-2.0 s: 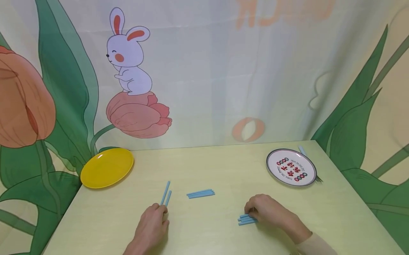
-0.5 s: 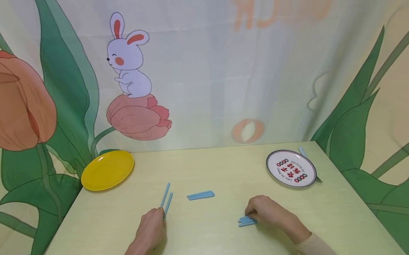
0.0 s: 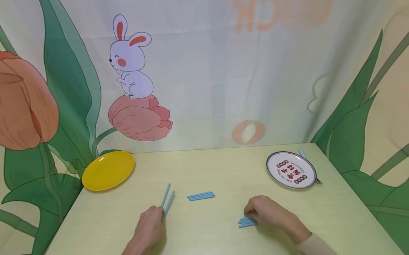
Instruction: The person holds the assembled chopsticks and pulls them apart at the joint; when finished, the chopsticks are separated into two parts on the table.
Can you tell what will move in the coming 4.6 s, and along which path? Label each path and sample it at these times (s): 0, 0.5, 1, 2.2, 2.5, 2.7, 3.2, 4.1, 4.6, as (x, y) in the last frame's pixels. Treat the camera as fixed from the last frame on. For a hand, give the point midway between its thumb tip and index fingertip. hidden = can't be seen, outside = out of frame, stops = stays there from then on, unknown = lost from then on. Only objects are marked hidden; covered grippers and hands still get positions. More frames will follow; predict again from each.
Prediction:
blue chopstick handle half: (171, 200) (173, 194) (180, 191) (196, 186) (199, 187) (201, 187) (205, 186) (215, 190) (216, 192)
blue chopstick tip half: (164, 215) (166, 209) (169, 206) (181, 196) (184, 194) (186, 194) (190, 193) (198, 193) (200, 194)
left hand: (167, 210) (168, 205) (172, 200) (183, 190) (186, 190) (187, 189) (191, 187) (198, 188) (201, 189)
right hand: (244, 210) (241, 201) (239, 194) (233, 185) (232, 183) (231, 183) (229, 182) (225, 183) (223, 186)

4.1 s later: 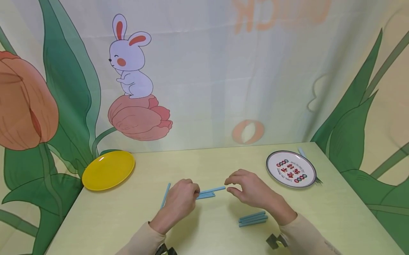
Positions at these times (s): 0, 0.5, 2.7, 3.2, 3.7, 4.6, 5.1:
blue chopstick handle half: (215, 189) (216, 191) hidden (248, 188) (247, 190) (248, 196) (248, 199)
blue chopstick tip half: (198, 193) (200, 194) (173, 184) (180, 187) (184, 186) (189, 184) (192, 184)
left hand: (198, 188) (201, 189) (181, 180) (189, 181) (193, 182) (198, 180) (200, 180)

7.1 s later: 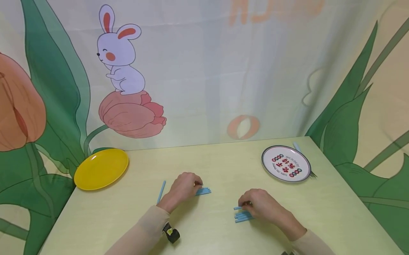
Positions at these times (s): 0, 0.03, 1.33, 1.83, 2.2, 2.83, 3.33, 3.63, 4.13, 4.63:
left hand: (203, 181) (203, 181) (204, 183) (204, 182) (204, 182) (203, 182) (200, 181) (194, 182) (179, 189) (171, 197)

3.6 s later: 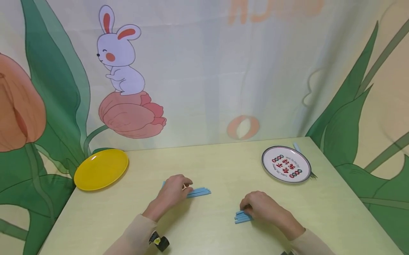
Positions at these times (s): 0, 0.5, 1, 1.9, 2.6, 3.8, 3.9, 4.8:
blue chopstick handle half: (164, 184) (164, 184) (164, 184) (164, 184) (162, 190) (176, 177) (179, 175) (210, 176)
blue chopstick tip half: (157, 203) (157, 203) (157, 203) (157, 203) (156, 207) (162, 191) (165, 189) (191, 180)
left hand: (194, 182) (179, 190) (171, 198) (161, 204) (159, 206) (163, 188) (166, 186) (188, 177)
right hand: (240, 205) (241, 205) (240, 205) (240, 205) (240, 205) (231, 186) (230, 185) (221, 178)

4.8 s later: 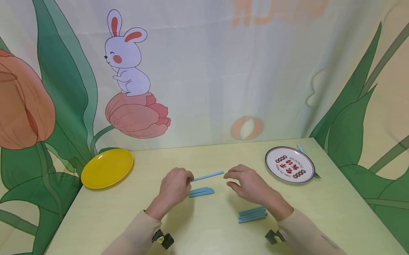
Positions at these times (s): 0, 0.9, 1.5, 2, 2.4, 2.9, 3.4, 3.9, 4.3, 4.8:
blue chopstick handle half: (213, 174) (217, 186) (220, 188) (232, 187) (242, 187) (242, 190) (244, 195) (245, 200) (246, 203) (247, 206)
blue chopstick tip half: (195, 179) (200, 187) (202, 188) (177, 179) (181, 182) (185, 182) (189, 183) (190, 184) stops
left hand: (192, 177) (202, 183) (201, 184) (177, 177) (184, 179) (187, 178) (190, 179) stops

